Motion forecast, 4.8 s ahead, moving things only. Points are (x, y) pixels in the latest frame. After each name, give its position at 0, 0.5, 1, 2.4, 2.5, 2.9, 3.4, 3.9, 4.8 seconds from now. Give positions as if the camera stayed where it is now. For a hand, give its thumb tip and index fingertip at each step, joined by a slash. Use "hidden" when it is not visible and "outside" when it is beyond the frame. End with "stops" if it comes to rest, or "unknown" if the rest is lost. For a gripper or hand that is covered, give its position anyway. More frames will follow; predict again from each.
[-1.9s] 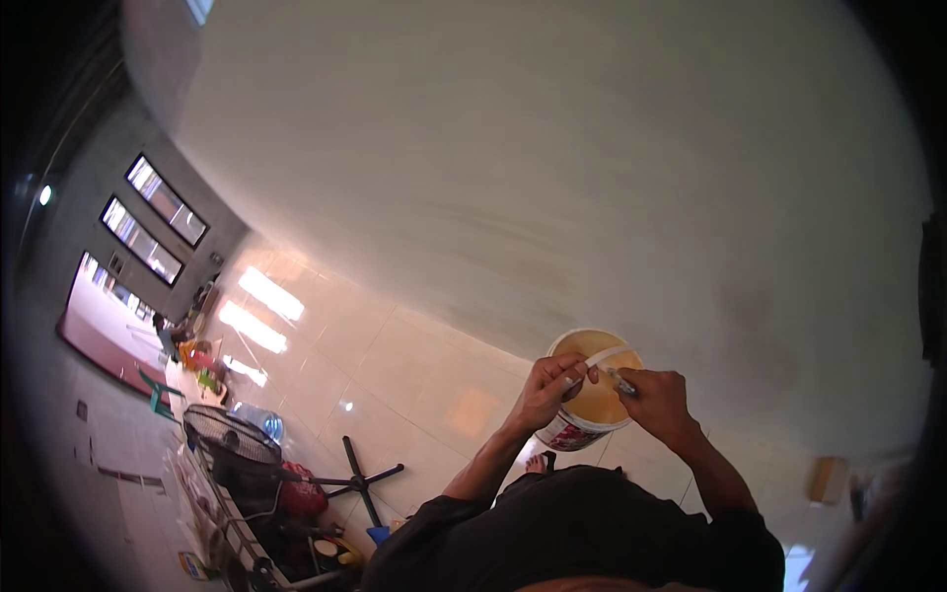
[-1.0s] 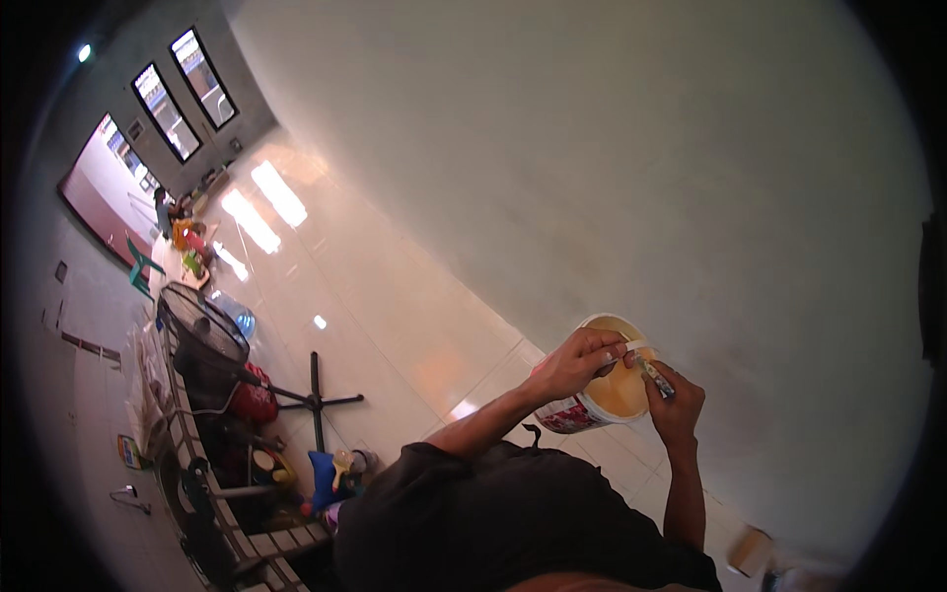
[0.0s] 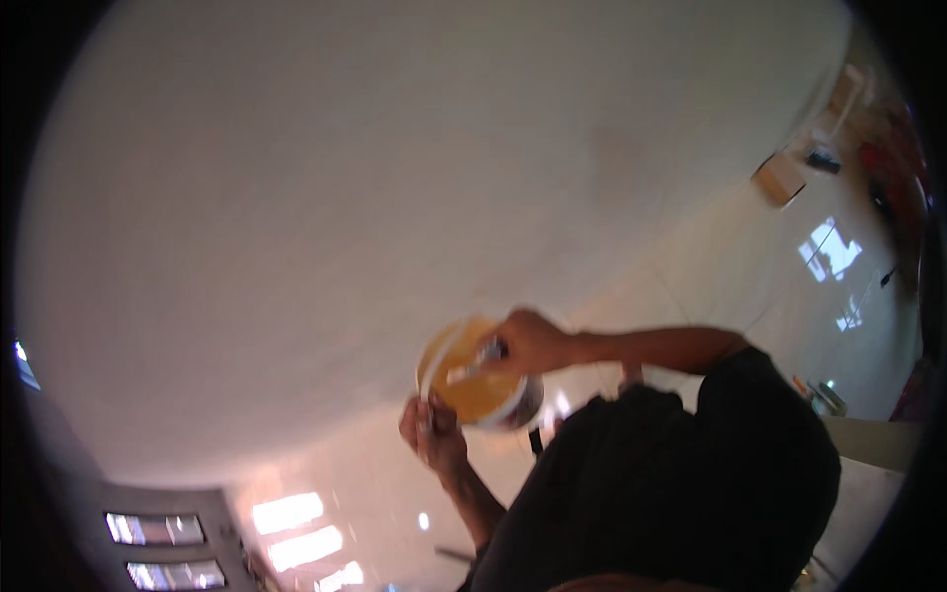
white plastic paint bucket: (478, 374) (499, 411) (459, 418) (474, 407) (472, 406) (467, 409) (466, 425) (466, 420) (466, 412)
wide paintbrush: (478, 363) (480, 370) (481, 393) (475, 388) (474, 389) (478, 402) (473, 375) (467, 388) (480, 373)
left hand: (414, 402)/(428, 412) (431, 416)/(447, 422) (424, 411)/(446, 410) (420, 444)/(429, 449) (418, 443)/(427, 448) (432, 418)/(449, 414) stops
right hand: (478, 372)/(487, 355) (496, 377)/(483, 366) (484, 386)/(487, 384) (498, 404)/(477, 384) (495, 406)/(478, 387) (483, 396)/(488, 392) (481, 382)/(474, 368) (471, 389)/(475, 379) (489, 378)/(487, 365)

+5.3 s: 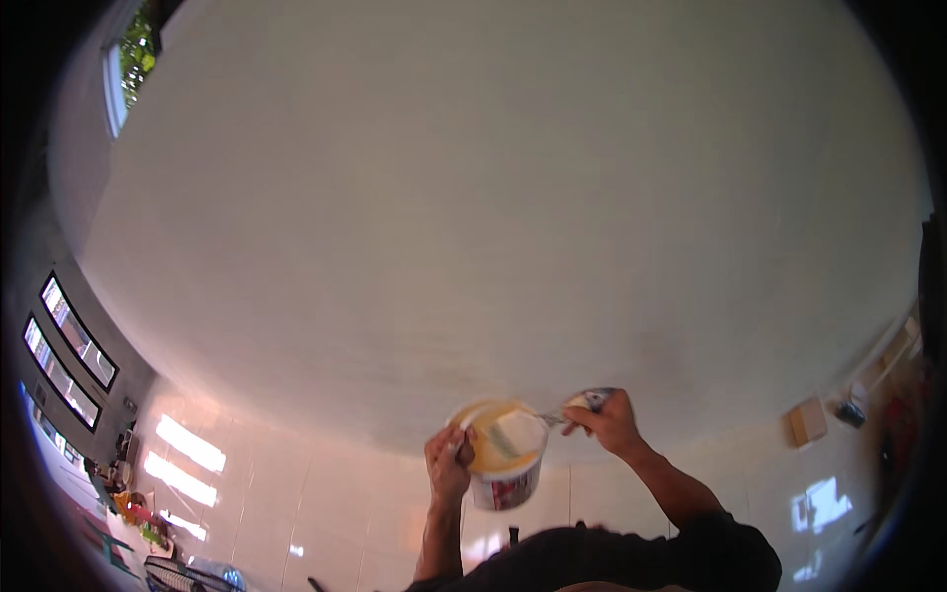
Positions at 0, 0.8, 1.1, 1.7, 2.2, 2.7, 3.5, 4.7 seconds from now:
white plastic paint bucket: (499, 453) (454, 468) (453, 465) (444, 462) (458, 467) (456, 460) (437, 467) (516, 455)
wide paintbrush: (546, 420) outside outside outside outside outside outside outside
left hand: (457, 432)/(471, 439) (420, 448)/(433, 452) (421, 451)/(431, 443) (416, 452)/(422, 435) (422, 453)/(430, 449) (418, 446)/(429, 437) (396, 460)/(407, 460) (464, 436)/(476, 436)
right hand: (569, 412)/(569, 414) outside outside outside outside unknown

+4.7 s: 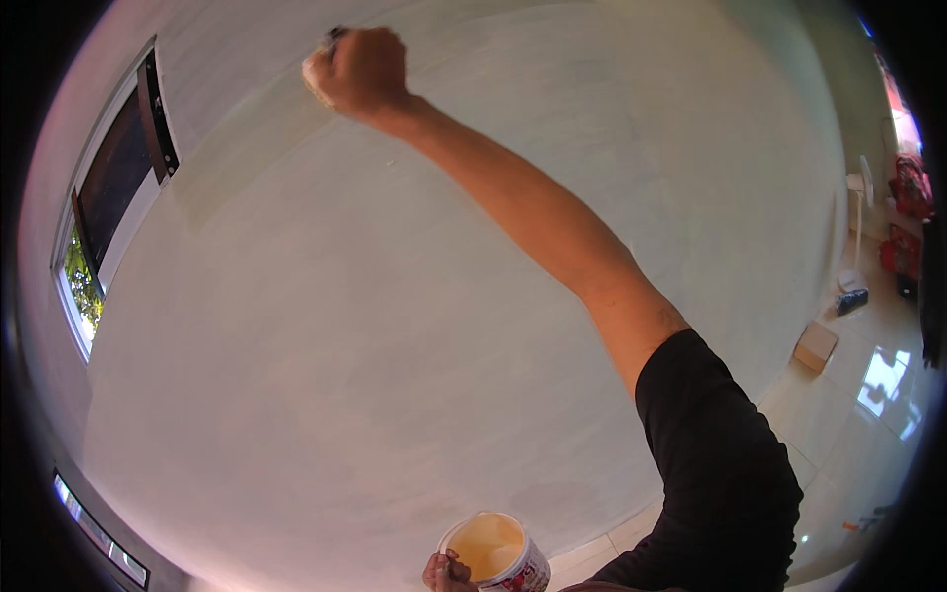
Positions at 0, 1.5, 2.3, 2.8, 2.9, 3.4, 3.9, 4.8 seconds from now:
white plastic paint bucket: (497, 555) (555, 519) (521, 542) (452, 552) (453, 546) (468, 550) (471, 558) (482, 564)
wide paintbrush: (323, 62) (617, 7) (479, 145) (515, 491) (512, 503) (505, 543) (500, 535) (492, 530)
left hand: (441, 555)/(455, 553) (487, 523)/(500, 530) (460, 548)/(473, 555) (428, 548)/(447, 553) (433, 544)/(453, 548) (445, 548)/(463, 552) (446, 555)/(464, 561) (436, 553)/(450, 557)
right hand: (326, 57)/(346, 65) outside (496, 138)/(502, 147) (529, 469)/(527, 464) (522, 493)/(520, 488) (505, 549)/(509, 544) (504, 545)/(508, 536) (498, 538)/(494, 528)

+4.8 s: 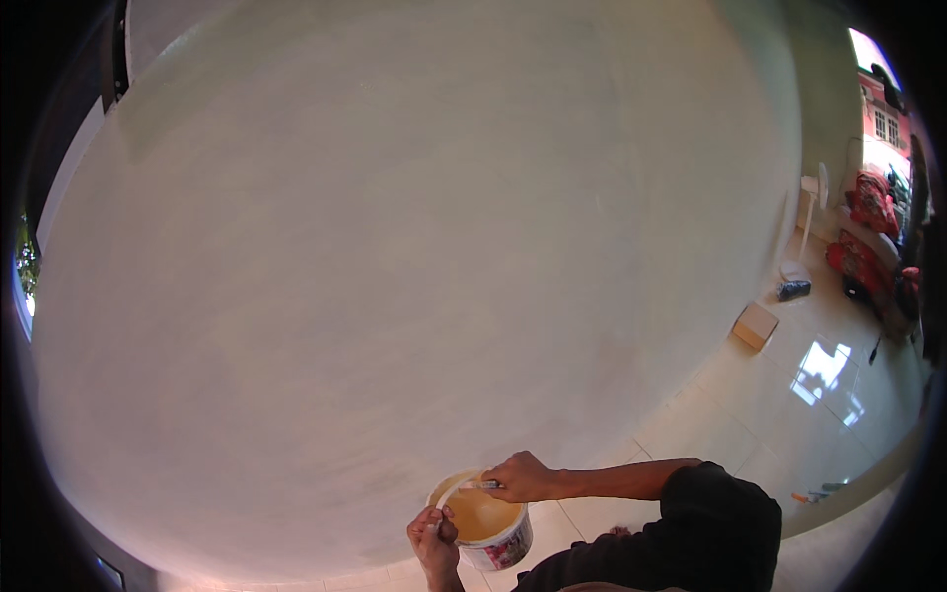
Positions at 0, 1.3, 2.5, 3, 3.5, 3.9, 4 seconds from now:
wide paintbrush: (481, 484) (493, 494) (482, 516) (478, 484) (491, 505) (484, 478) (484, 478)
left hand: (434, 513)/(447, 517) (436, 535)/(452, 533) (436, 531)/(450, 535) (435, 527)/(448, 527) stops
right hand: (488, 492)/(482, 482) (502, 500)/(499, 488) (487, 508)/(494, 504) (488, 495)/(483, 483) (498, 495)/(500, 494) (496, 484)/(490, 471) (499, 486)/(492, 474)

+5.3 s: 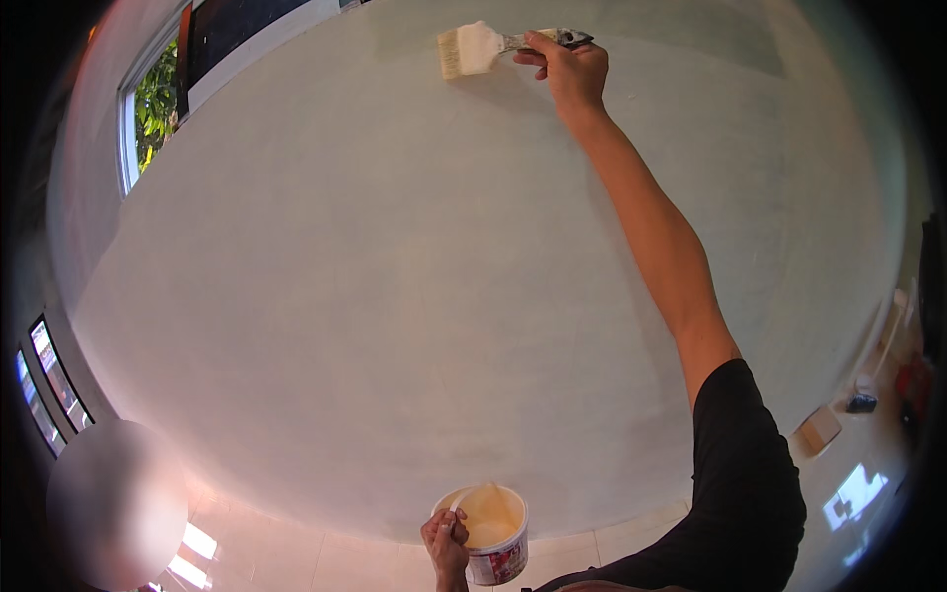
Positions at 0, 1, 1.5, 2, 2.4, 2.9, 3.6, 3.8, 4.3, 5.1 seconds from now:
white plastic paint bucket: (485, 533) (472, 547) (467, 542) (526, 528) (550, 527) (585, 516) (599, 509) (608, 506) (599, 506) (626, 516)
wide paintbrush: (507, 44) (329, 82) (497, 46) (679, 37) (606, 39) (777, 93) (771, 86) (812, 102) (802, 87) (779, 87)
left hand: (448, 513)/(462, 517) (431, 525)/(444, 532) (424, 522)/(431, 534) (475, 508)/(471, 527) (505, 504)/(502, 521) (540, 495)/(541, 513) (558, 499)/(554, 503) (566, 496)/(562, 502) (568, 506)/(553, 499) (585, 508)/(591, 516)
right hand: (530, 38)/(532, 44) (312, 96)/(315, 98) (512, 30)/(515, 45) (677, 35)/(680, 44) (615, 34)/(622, 48) (789, 77)/(789, 83) (785, 82)/(781, 89) (819, 95)/(821, 103) (811, 80)/(813, 88) (779, 80)/(782, 89)

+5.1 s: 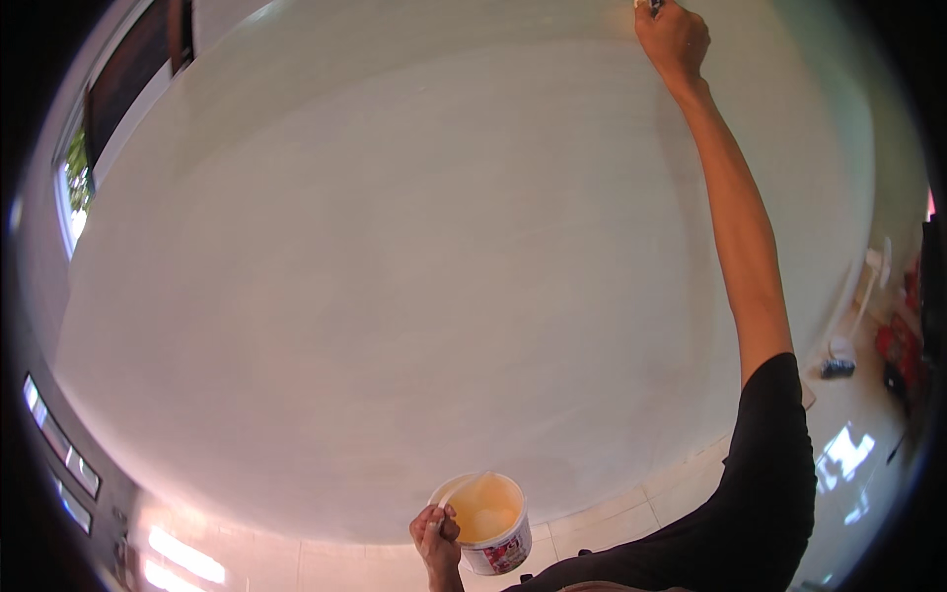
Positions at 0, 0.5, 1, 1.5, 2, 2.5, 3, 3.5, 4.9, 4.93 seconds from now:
white plastic paint bucket: (485, 522) (438, 534) (378, 539) (408, 526) (444, 535) (449, 532) (452, 533) (458, 539) (456, 545) (455, 547)
wide paintbrush: (647, 7) (600, 202) (492, 455) (442, 521) (478, 527) (470, 525) (461, 527) (460, 517) (487, 520) (486, 521)
left hand: (435, 511)/(447, 519) (410, 520)/(427, 527) (364, 530)/(385, 538) (383, 521)/(402, 527) (423, 529)/(440, 537) (414, 529)/(430, 535) (402, 528)/(414, 536) (394, 524)/(405, 533) (427, 538)/(443, 544) (424, 539)/(440, 545)
right hand: outside/(652, 9) (310, 83)/(337, 102) (514, 434)/(514, 427) (444, 519)/(455, 517) (475, 532)/(488, 526) (477, 530)/(482, 525) (464, 529)/(471, 522) (462, 524)/(465, 513) (490, 524)/(492, 517) (488, 525)/(491, 518)

